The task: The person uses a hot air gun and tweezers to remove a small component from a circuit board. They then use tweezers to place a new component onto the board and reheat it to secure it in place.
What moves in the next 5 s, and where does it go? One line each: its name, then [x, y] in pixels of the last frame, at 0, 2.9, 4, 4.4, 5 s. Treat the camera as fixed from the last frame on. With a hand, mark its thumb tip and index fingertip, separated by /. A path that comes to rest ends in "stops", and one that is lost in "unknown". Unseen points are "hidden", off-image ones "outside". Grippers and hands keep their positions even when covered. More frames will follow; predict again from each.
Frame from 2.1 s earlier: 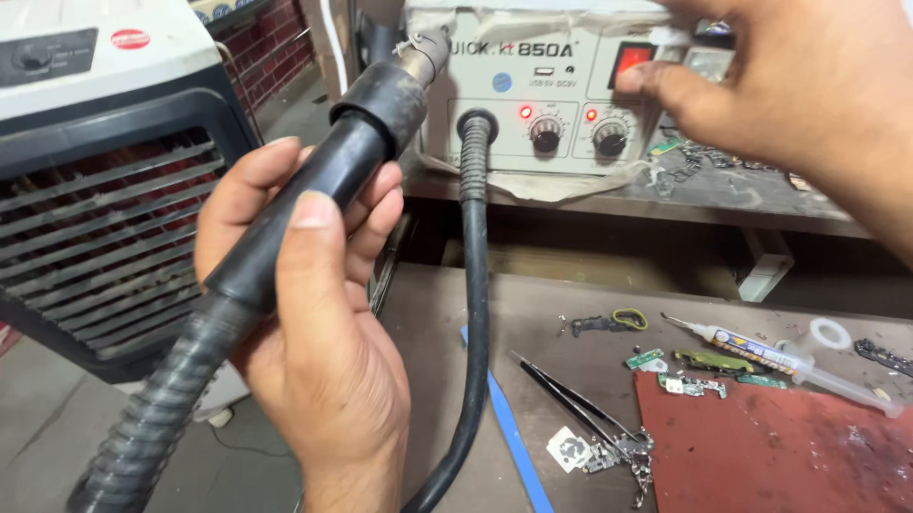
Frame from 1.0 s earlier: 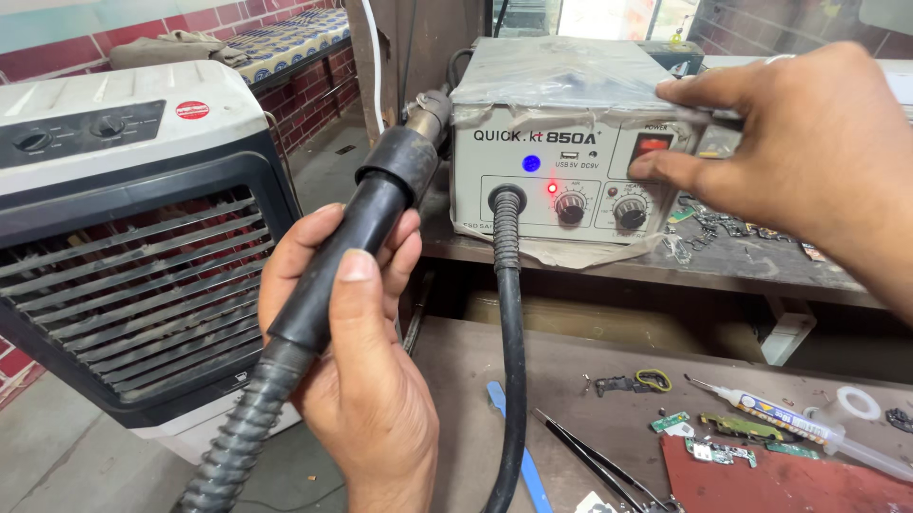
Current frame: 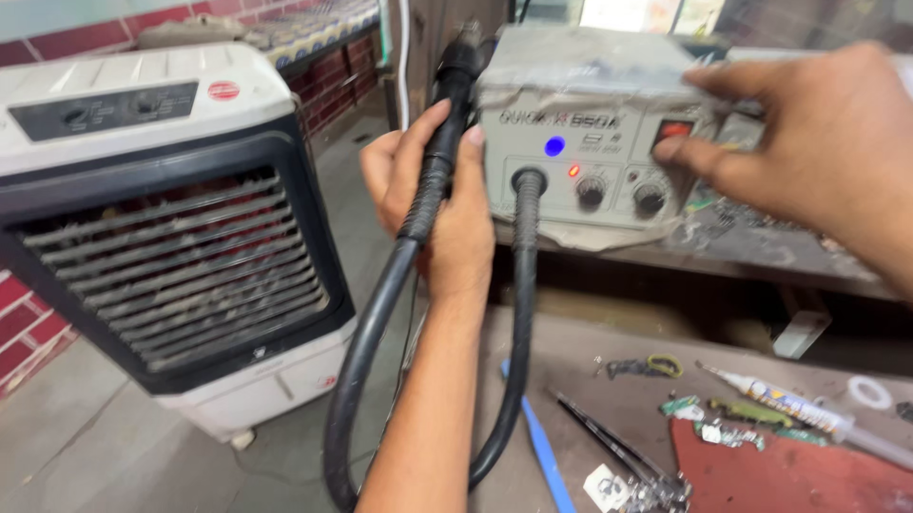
dark straight tweezers: hidden [898, 331] outside outside outside
left hand: [474, 140]/[441, 116] [658, 259]/[630, 250] outside outside outside/[869, 490]
right hand: [666, 157]/[697, 75] outside/[892, 278] outside outside outside

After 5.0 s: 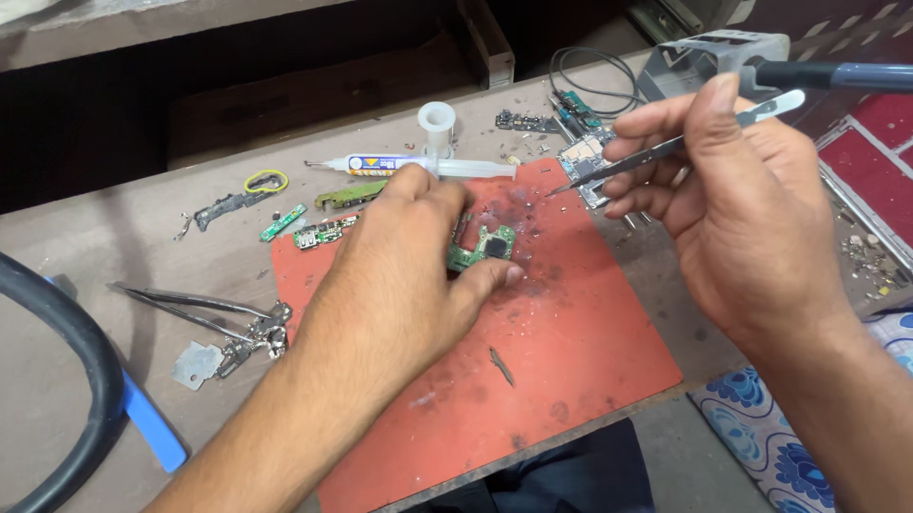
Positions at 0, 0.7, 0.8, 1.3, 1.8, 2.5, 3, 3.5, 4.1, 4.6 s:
dark straight tweezers: [673, 145] [620, 169] [618, 171] [613, 179] [656, 174] [678, 126] [653, 184] [642, 169] stops
green U-shaped circuit board: [482, 248] [479, 245] [477, 238] [489, 239] [484, 238] [486, 230] [478, 233] stops
silver curved-tip tweezers: [693, 257] [693, 257] [693, 257] [693, 257] [693, 257] [693, 257] [693, 257] [737, 273] [773, 121] [547, 163]
left hand: [499, 273]/[460, 220] [463, 274]/[465, 204] [462, 272]/[461, 205] [523, 253]/[512, 216] [502, 218]/[504, 205] [490, 225]/[476, 211] [410, 139]/[414, 132] [413, 162]/[416, 148] [515, 183]/[528, 92] [491, 167]/[488, 161]
right hand: [720, 85]/[630, 132] [611, 188]/[606, 170] [610, 189]/[607, 171] [609, 207]/[610, 180] [654, 190]/[653, 172] [684, 164]/[701, 150] [661, 173]/[668, 156] [720, 251]/[737, 239] [685, 150]/[701, 127] [553, 197]/[530, 173]

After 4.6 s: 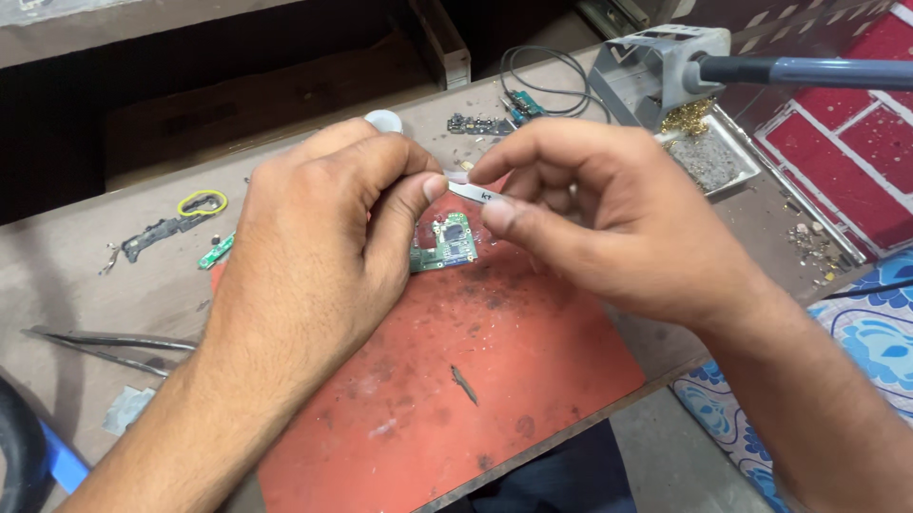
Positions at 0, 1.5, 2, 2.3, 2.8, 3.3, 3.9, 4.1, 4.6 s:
silver curved-tip tweezers: [471, 192] [572, 227] [566, 247] [567, 249] [571, 253] [570, 257] stops
left hand: [434, 184]/[432, 178] [421, 274]/[417, 218] [424, 276]/[421, 215] [424, 278]/[421, 214] [426, 278]/[421, 220] stops
right hand: [500, 212]/[477, 188] [537, 235]/[544, 228] [525, 254]/[539, 245] [528, 256]/[539, 249] [532, 254]/[546, 253] [529, 268]/[535, 253] [530, 268]/[538, 256] stops

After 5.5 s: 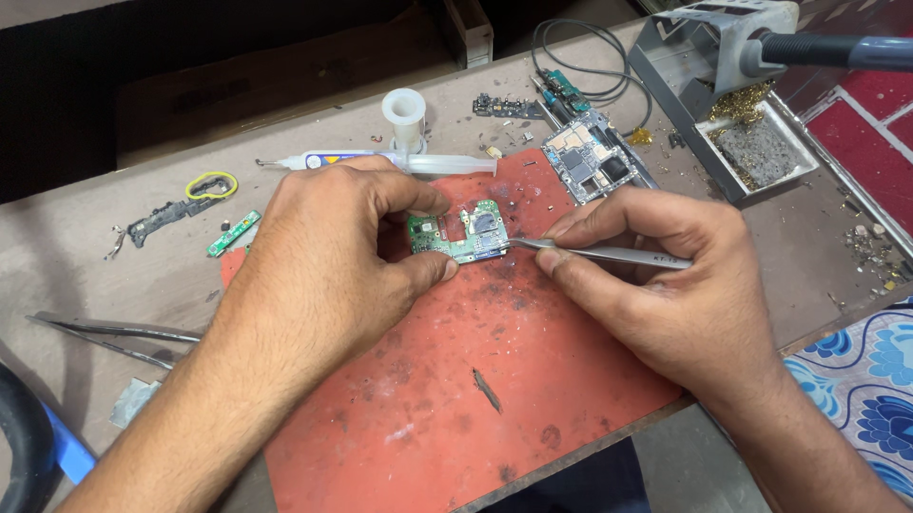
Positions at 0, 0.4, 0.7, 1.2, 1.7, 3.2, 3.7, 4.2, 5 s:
green U-shaped circuit board: [461, 235] [460, 236] [460, 236] [459, 237] [459, 236] [491, 238] [458, 237] [472, 228] [465, 232]
silver curved-tip tweezers: [603, 252] [602, 253] [593, 254] [591, 253] [603, 234] [673, 195] [612, 227] [611, 229] [617, 215]
small black strip component: hidden hidden hidden hidden [489, 231] [516, 173] stops
left hand: [446, 273]/[439, 209] [445, 269]/[441, 215] [446, 271]/[442, 220] [446, 269]/[446, 221] [452, 272]/[447, 210] [496, 136]/[509, 137] [420, 267]/[415, 206] [450, 269]/[431, 211] [453, 282]/[452, 240]
right hand: [557, 262]/[556, 252] [551, 264]/[550, 254] [543, 263]/[546, 256] [543, 263]/[546, 254] [563, 245]/[569, 228] [640, 188]/[654, 174] [572, 231]/[580, 209] [569, 233]/[575, 210] [583, 217]/[587, 197]

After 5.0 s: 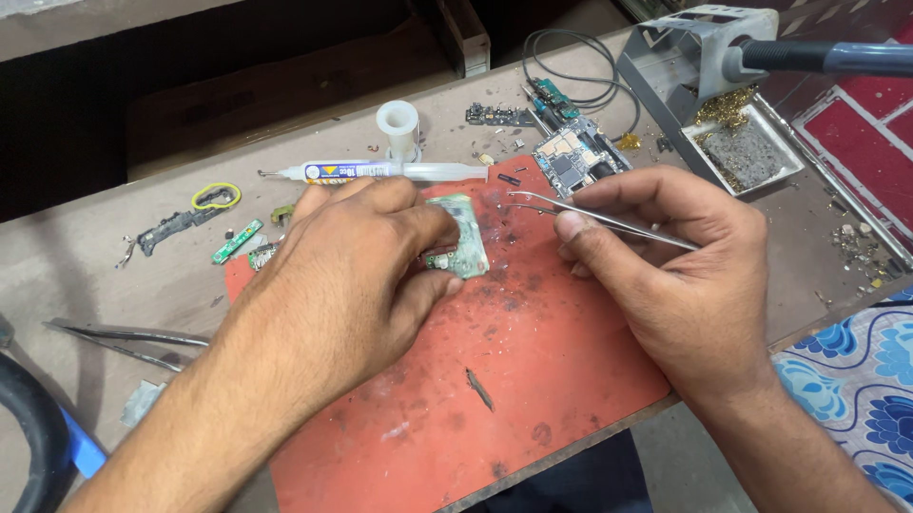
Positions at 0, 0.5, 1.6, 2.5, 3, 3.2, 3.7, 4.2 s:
silver curved-tip tweezers: [605, 219] [582, 248] [572, 251] [574, 243] [575, 244] [576, 245] [580, 245] [594, 232]
left hand: [447, 286]/[446, 245] [446, 279]/[434, 245] [449, 273]/[439, 248] [448, 276]/[432, 254] [449, 276]/[437, 250] [448, 276]/[435, 252] [450, 276]/[437, 251] [468, 269]/[456, 227]
right hand: [571, 222]/[576, 202] [546, 257]/[555, 242] [538, 261]/[544, 251] [540, 254]/[546, 243] [538, 256]/[544, 246] [541, 256]/[543, 246] [544, 259]/[548, 246] [557, 242]/[565, 226]

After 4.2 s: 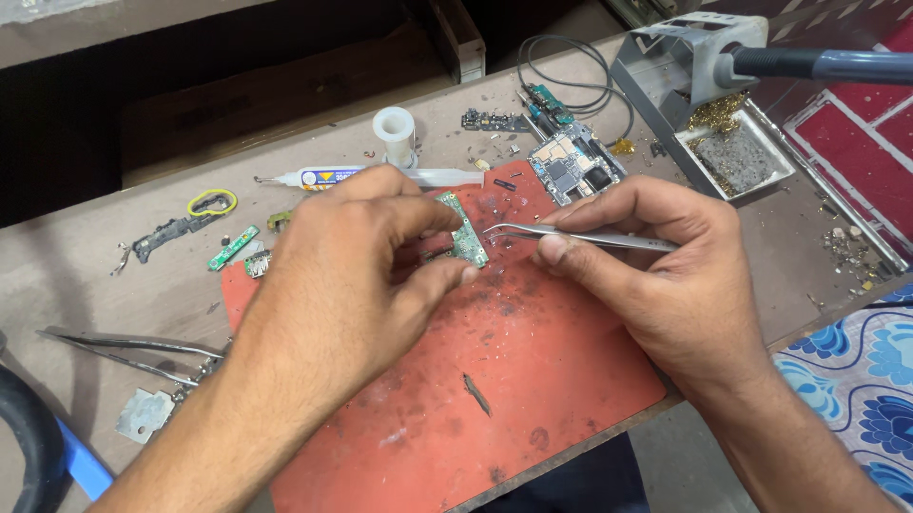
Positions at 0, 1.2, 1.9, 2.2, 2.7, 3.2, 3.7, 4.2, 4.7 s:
silver curved-tip tweezers: [588, 237] [642, 208] [602, 226] [600, 228] [591, 232] [573, 247] [566, 251] stops
left hand: [465, 274]/[452, 232] [500, 178]/[494, 177] [455, 290]/[400, 201] [453, 285]/[402, 203] [439, 290]/[409, 204] [456, 286]/[416, 207] [458, 289]/[421, 206] [459, 287]/[427, 209] [459, 287]/[427, 210]
right hand: [551, 247]/[559, 231] [608, 202]/[616, 189] [565, 231]/[578, 208] [564, 235]/[575, 208] [559, 241]/[570, 217] [542, 254]/[549, 237] [536, 260]/[544, 242] stops

